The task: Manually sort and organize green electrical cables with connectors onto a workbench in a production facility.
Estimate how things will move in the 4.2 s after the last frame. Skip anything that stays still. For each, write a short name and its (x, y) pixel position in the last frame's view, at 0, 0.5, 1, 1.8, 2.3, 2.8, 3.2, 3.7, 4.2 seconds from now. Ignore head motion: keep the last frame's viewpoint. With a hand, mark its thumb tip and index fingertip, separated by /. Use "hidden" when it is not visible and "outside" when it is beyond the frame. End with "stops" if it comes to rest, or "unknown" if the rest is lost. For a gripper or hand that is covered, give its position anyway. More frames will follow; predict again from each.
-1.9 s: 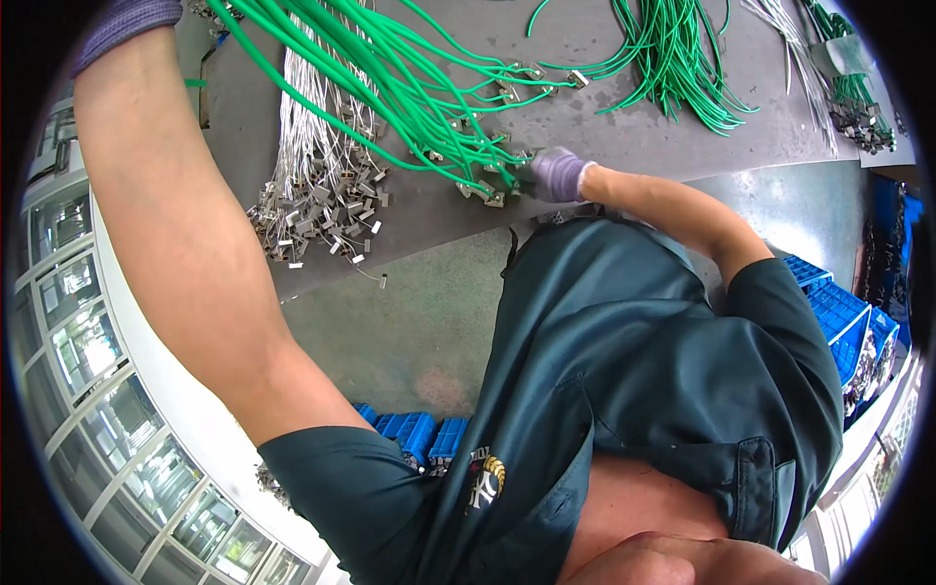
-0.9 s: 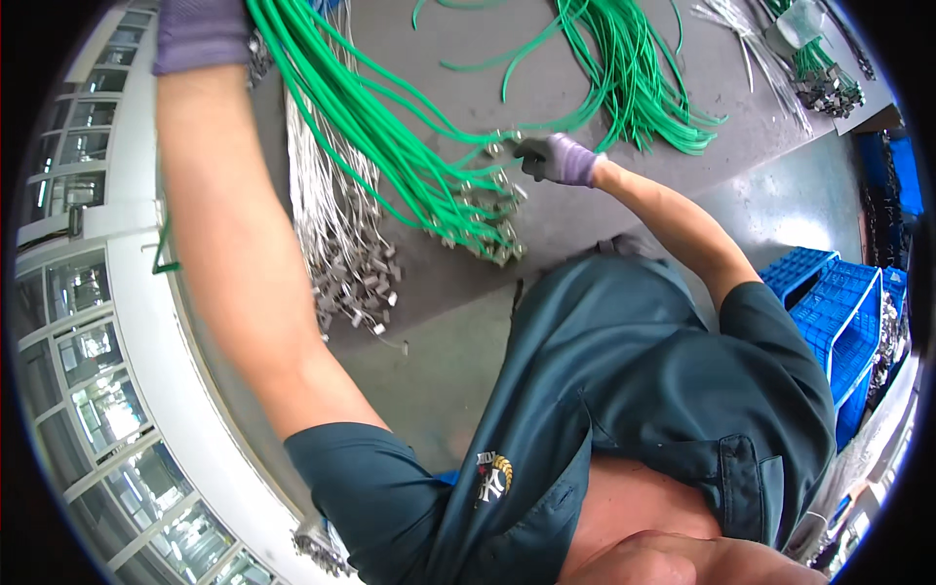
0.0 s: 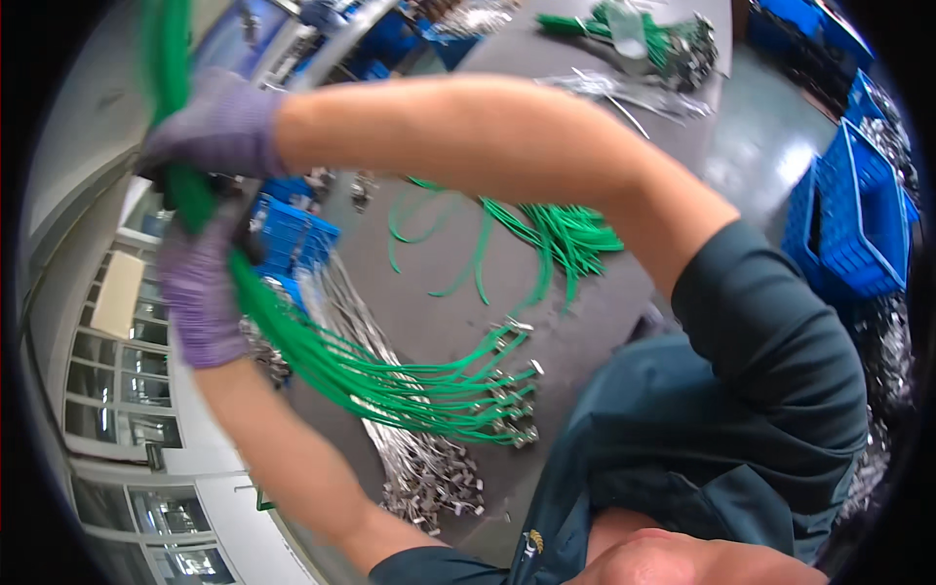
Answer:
green cable bundle with metal connectors: (241, 278) (308, 335) (318, 310) (234, 299) (199, 291) (202, 286) (198, 261) (207, 257) (195, 266)
white tie strip: (626, 114) (626, 114) (610, 112) (225, 25) (122, 87) hidden (87, 86) (101, 80) (85, 98)
left hand: (236, 195)/(233, 193) (200, 221)/(193, 225) (220, 199)/(194, 214) (213, 198)/(201, 179) (155, 168)/(172, 151) (159, 165)/(172, 147) (147, 117)/(181, 129) (115, 141)/(125, 150) (79, 134)/(100, 119)
right hand: (178, 173)/(158, 164) (587, 79)/(588, 78) (629, 138)/(630, 137) (278, 48)/(285, 58) (156, 105)/(181, 109) outside unknown

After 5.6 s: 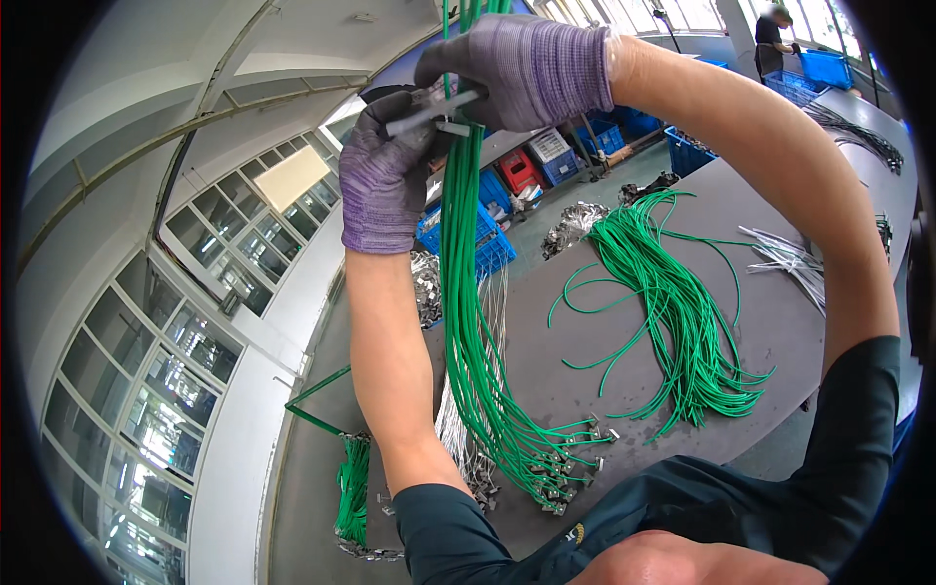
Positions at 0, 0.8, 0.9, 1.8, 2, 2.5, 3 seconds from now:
green cable bundle with metal connectors: (459, 256) (445, 258) (443, 259) (449, 272) stops
white tie strip: (446, 120) (440, 120) (437, 122) (457, 140) (382, 142) (436, 140) (461, 143)
left hand: (425, 126)/(415, 99) (421, 122)/(409, 104) (426, 124)/(414, 108) (394, 122)/(418, 163) (460, 140)/(444, 127) (429, 146)/(418, 140) (441, 128)/(406, 117)
right hand: (465, 112)/(443, 96) (443, 101)/(451, 95) (446, 108)/(456, 109) (478, 113)/(481, 114) (469, 131)/(468, 115) (466, 146)/(450, 136) (452, 91)/(442, 82)

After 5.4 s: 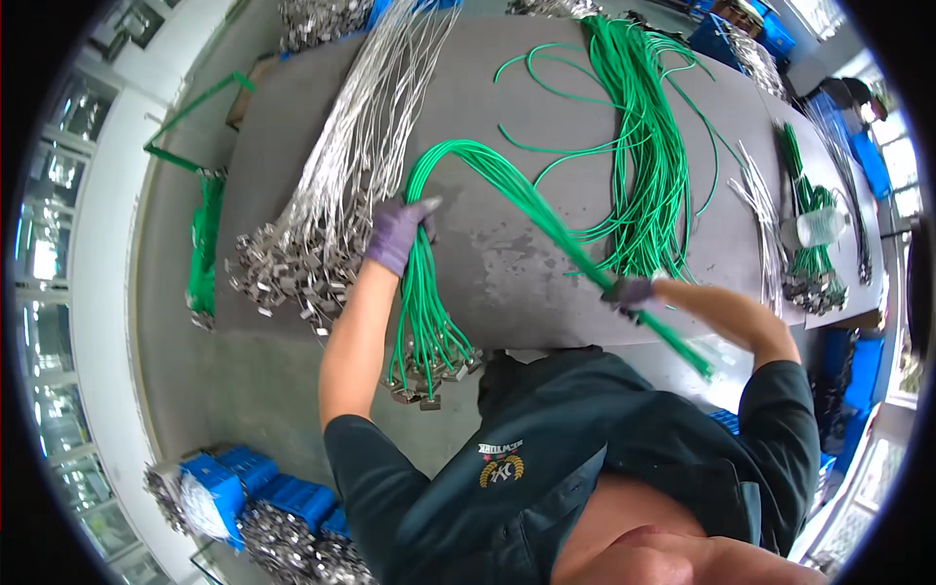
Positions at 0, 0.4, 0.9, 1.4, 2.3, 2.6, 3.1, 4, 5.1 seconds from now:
green cable bundle with metal connectors: (483, 161) (509, 241) (510, 220) (513, 217) (849, 320) (883, 341) (898, 307) (883, 271) (860, 236)
white tie strip: hidden hidden (524, 120) (521, 142) (899, 252) hidden hidden hidden hidden
tied, looped green cable bundles: (809, 219) (809, 219) (809, 219) (809, 219) (809, 219) (809, 219) (809, 219) (806, 240) (807, 237)
left hand: (443, 197)/(434, 210) (538, 232)/(535, 219) (536, 235)/(534, 226) (522, 234)/(522, 234) (832, 354)/(833, 342) (861, 345)/(863, 330) (831, 223)/(832, 212) (831, 224)/(825, 216) (812, 234)/(794, 210)
right hand: (612, 305)/(615, 307) (646, 304)/(655, 296) (510, 100)/(509, 98) (497, 125)/(498, 123) (848, 348)/(854, 315) (879, 349)/(883, 333) (899, 316)/(901, 304) (884, 274)/(883, 267) (858, 232)/(856, 229)

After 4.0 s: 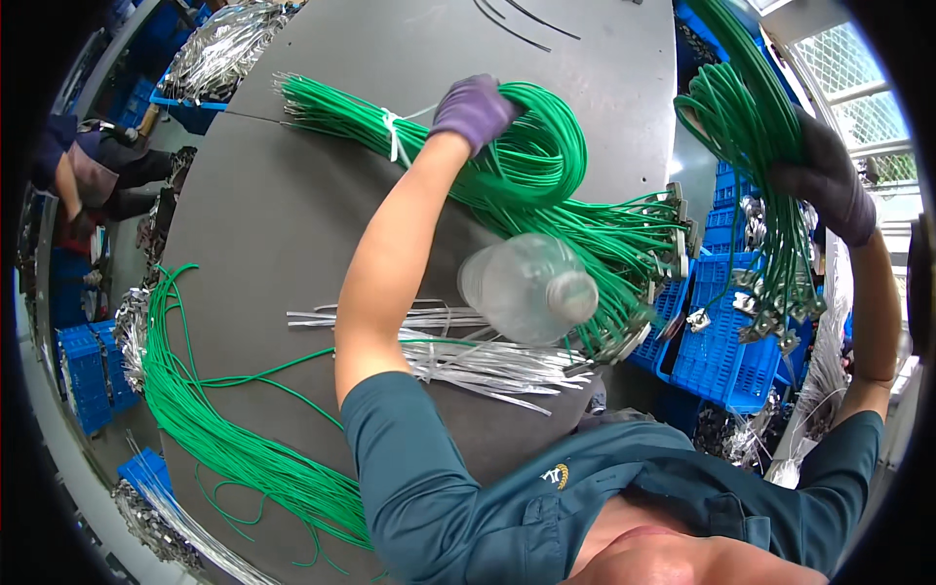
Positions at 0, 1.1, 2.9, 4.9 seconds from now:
green cable bundle with metal connectors: (760, 146) (605, 88) (544, 154) outside
tied, looped green cable bundles: (512, 168) (501, 158) (497, 214) outside
left hand: (515, 104)/(490, 100) (507, 176)/(444, 167) (512, 241)/(502, 234) outside
right hand: (778, 177)/(746, 109) (590, 93)/(577, 74) (516, 153)/(505, 147) unknown

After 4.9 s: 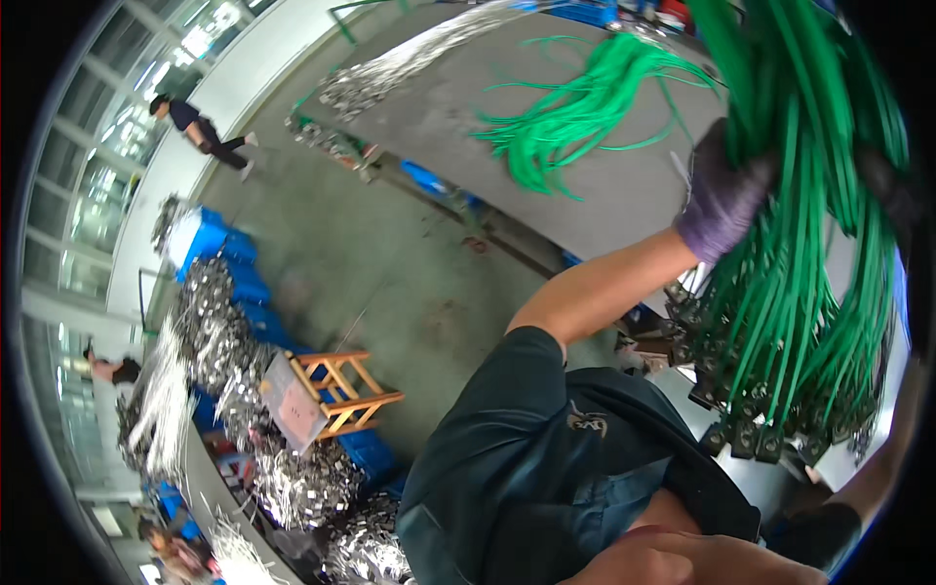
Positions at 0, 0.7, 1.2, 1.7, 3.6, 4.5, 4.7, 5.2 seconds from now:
green cable bundle with metal connectors: (819, 161) (283, 142) (212, 175) (223, 122) (365, 106) (356, 99) (358, 100) (363, 95)
white tie strip: hidden (181, 129) (159, 161) (191, 97) (335, 110) hidden hidden hidden
tied, looped green cable bundles: (760, 190) (265, 189) (197, 193) (208, 124) (353, 123) (351, 112) (356, 111) (361, 106)
left hand: (769, 155)/(751, 122) (261, 197)/(271, 180) (215, 180)/(218, 175) (156, 153)/(163, 148) (373, 96)/(374, 97) (339, 96)/(341, 86) stops

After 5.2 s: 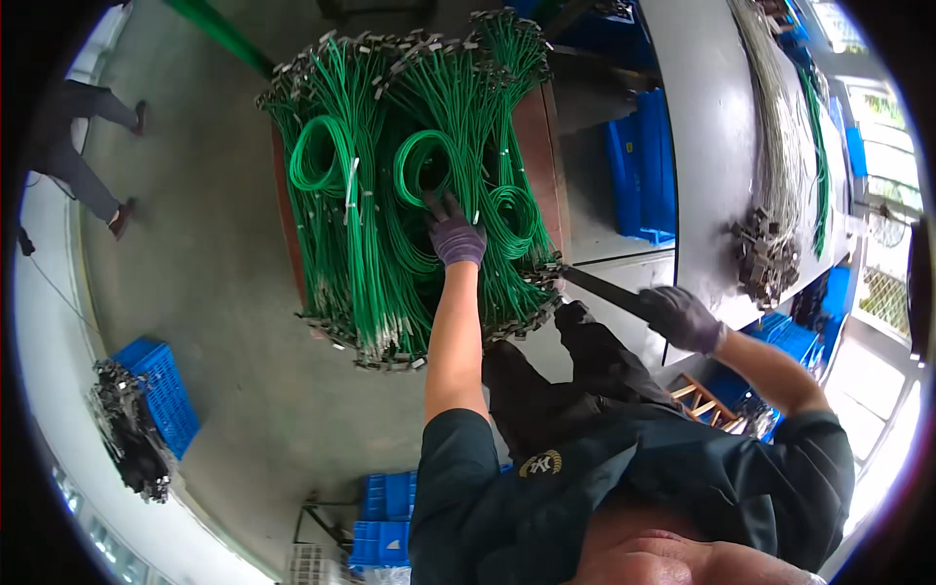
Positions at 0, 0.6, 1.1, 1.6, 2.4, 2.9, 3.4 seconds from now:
few loose green cables: hidden hidden (824, 198) (824, 198) (820, 183) (799, 173) (814, 188)
left hand: (479, 226)/(444, 191) (522, 308)/(493, 281) (744, 389)/(750, 381) (784, 337)/(786, 329) (800, 204)/(802, 187) (790, 188)/(788, 176) (814, 197)/(811, 200)
right hand: (652, 323)/(643, 293) (669, 413)/(667, 407) (716, 406)/(714, 397) (781, 327)/(779, 318) (813, 204)/(811, 201) (802, 192)/(799, 191) (816, 190)/(814, 194)

